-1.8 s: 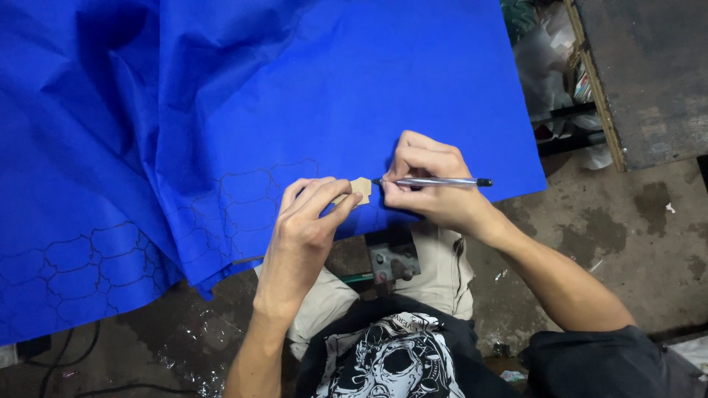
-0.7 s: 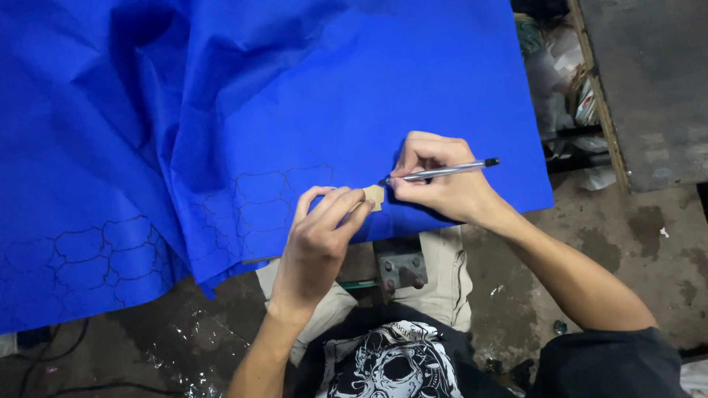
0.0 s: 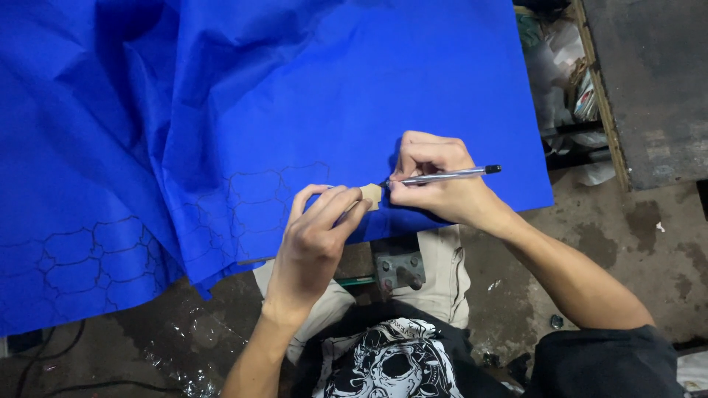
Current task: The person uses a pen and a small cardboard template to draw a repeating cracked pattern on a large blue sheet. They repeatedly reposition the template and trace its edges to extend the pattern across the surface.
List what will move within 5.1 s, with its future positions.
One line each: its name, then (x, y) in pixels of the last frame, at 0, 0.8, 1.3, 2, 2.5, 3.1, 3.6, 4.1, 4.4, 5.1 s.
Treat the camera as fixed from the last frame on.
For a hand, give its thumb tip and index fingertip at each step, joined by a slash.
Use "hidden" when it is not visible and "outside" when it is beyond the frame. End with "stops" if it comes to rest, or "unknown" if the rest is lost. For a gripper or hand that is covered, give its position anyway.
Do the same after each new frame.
clear ballpoint pen with black end: (441, 176) (438, 178) (456, 170) (398, 202) (388, 203) (388, 210) (387, 207) stops
small cardboard template: (363, 199) (361, 201) (360, 201) (352, 200) (348, 197) (348, 198) (349, 198) stops
left hand: (360, 211)/(369, 202) (358, 214)/(366, 203) (369, 209)/(359, 211) (365, 205)/(353, 186) (361, 203)/(351, 188) (362, 204)/(349, 191) (364, 203)/(353, 186) stops
right hand: (382, 180)/(405, 185) (378, 182)/(404, 187) (393, 172)/(410, 171) (339, 217)/(353, 213) (333, 216)/(361, 217) (330, 221)/(356, 221) (333, 216)/(358, 216) (332, 221)/(356, 220) stops

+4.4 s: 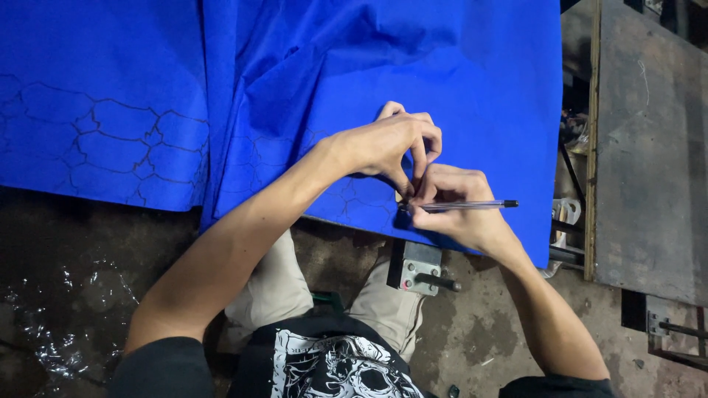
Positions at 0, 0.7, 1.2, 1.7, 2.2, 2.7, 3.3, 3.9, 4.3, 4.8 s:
clear ballpoint pen with black end: (458, 206) (459, 207) (460, 208) (518, 209) (482, 167) (461, 158) (462, 156) (468, 152) (466, 155) (474, 156)
small cardboard template: (404, 195) (405, 197) (405, 197) (419, 201) (424, 194) stops
left hand: (412, 202)/(413, 186) (413, 203)/(414, 186) (415, 202)/(415, 188) (419, 201)/(406, 206) (414, 220)/(425, 198) (429, 217)/(424, 203) (426, 214)/(423, 206) (426, 211)/(420, 209) (426, 211)/(424, 205) (428, 214)/(420, 212)
right hand: (402, 205)/(425, 211) (401, 209)/(426, 216) (400, 208)/(423, 213) (466, 188)/(476, 190) (432, 180)/(440, 173) (418, 174)/(427, 174) (420, 173)/(435, 174) (419, 169)/(439, 172) (417, 172)/(436, 173) (428, 173)/(447, 173)

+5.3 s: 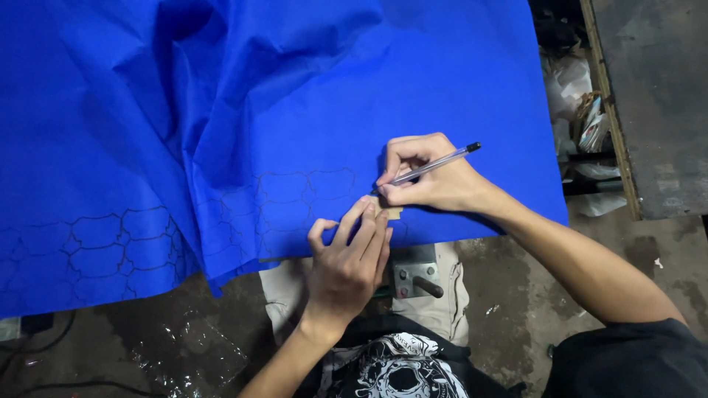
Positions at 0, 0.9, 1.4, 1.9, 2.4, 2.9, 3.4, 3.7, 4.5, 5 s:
clear ballpoint pen with black end: (428, 168) (427, 170) (427, 169) (428, 168) (434, 163) (430, 157) (434, 156) (440, 157) (452, 160) (461, 163)
left hand: (390, 230)/(389, 212) (390, 217)/(361, 203) (391, 216)/(363, 201) (392, 217)/(366, 201) (393, 217)/(364, 200) stops
right hand: (379, 191)/(386, 186) (378, 192)/(391, 190) (379, 193)/(392, 190) (380, 194)/(393, 190) (391, 195)/(400, 189) (390, 196)/(394, 188) (393, 196)/(399, 186) (399, 191)/(406, 184) (407, 188)/(418, 184) (410, 193)/(422, 191)

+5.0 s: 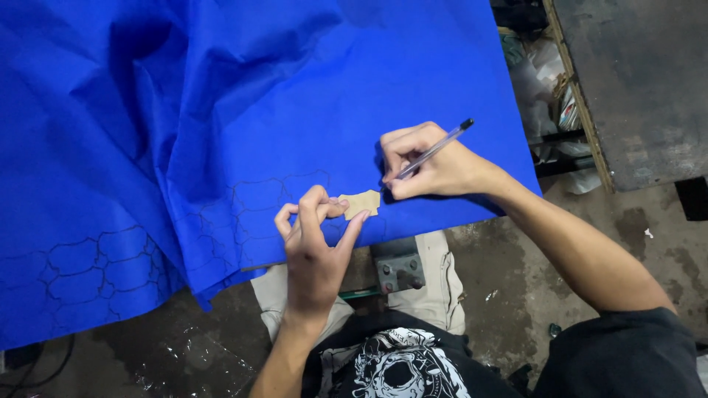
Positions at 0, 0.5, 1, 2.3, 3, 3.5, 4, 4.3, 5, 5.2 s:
clear ballpoint pen with black end: (428, 154) (427, 152) (444, 161) (408, 165) (418, 158) (411, 162) stops
small cardboard template: (360, 205) (353, 220) (344, 199) (348, 178) stops
left hand: (367, 213)/(334, 203) (355, 230)/(319, 217) (343, 209)/(313, 183) (339, 192)/(293, 148) (337, 186)/(287, 143) (337, 186)/(286, 143) (314, 177)/(281, 144) (335, 190)/(275, 144) (349, 179)/(313, 126) (354, 183)/(327, 128)
right hand: (383, 188)/(394, 185) (376, 175)/(379, 166) (407, 149)/(389, 155) (363, 189)/(361, 171) (370, 172)/(369, 163) (363, 179)/(365, 168) stops

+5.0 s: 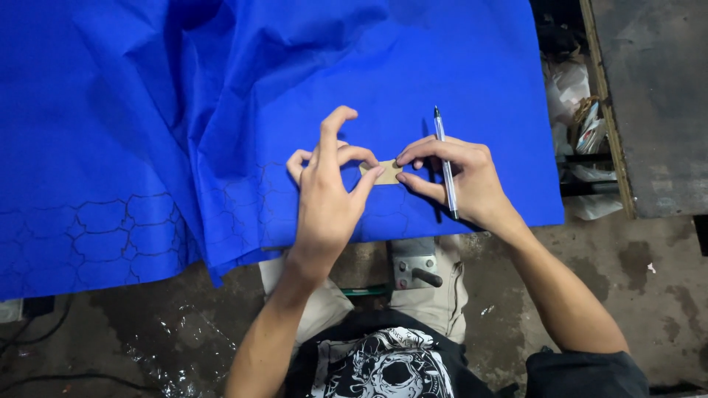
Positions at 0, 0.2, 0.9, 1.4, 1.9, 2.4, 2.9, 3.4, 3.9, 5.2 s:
clear ballpoint pen with black end: (446, 163) (447, 163) (468, 165) (467, 168) (466, 169) (467, 171) (468, 175) (469, 174) (469, 170) (473, 166)
left hand: (382, 170)/(358, 114) (385, 176)/(369, 117) (391, 175)/(399, 181) stops
right hand: (397, 176)/(399, 165) (398, 176)/(401, 163) (416, 181)/(425, 167) (413, 180)/(420, 177) (414, 174)/(421, 175) (415, 178)/(423, 178) (416, 178)/(424, 180) (414, 177)/(426, 179) (418, 171)/(427, 172) (423, 166)/(429, 163)

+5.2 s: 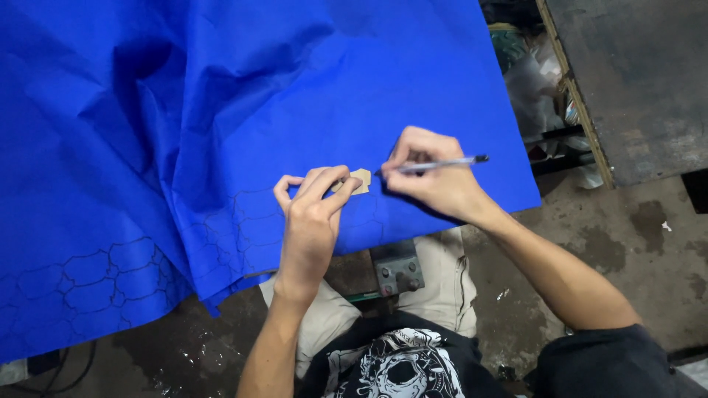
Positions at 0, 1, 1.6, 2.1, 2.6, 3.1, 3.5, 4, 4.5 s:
clear ballpoint pen with black end: (433, 166) (418, 151) (418, 153) (417, 156) (437, 151) (380, 182) (374, 187) (372, 187) (365, 183)
left hand: (346, 189)/(361, 189) (344, 189)/(357, 183) (345, 190)/(356, 185) (344, 192)/(356, 183) (360, 188)/(360, 182) (371, 181)/(340, 165) (362, 190)/(347, 172) (363, 186)/(349, 166) (363, 192)/(344, 169)
right hand: (385, 174)/(390, 170) (366, 165)/(377, 163) (365, 167)/(379, 165) (366, 165)/(379, 167) (379, 161)/(381, 151) (329, 195)/(342, 193) (324, 198)/(342, 198) (321, 197)/(344, 197) (316, 200)/(338, 198)

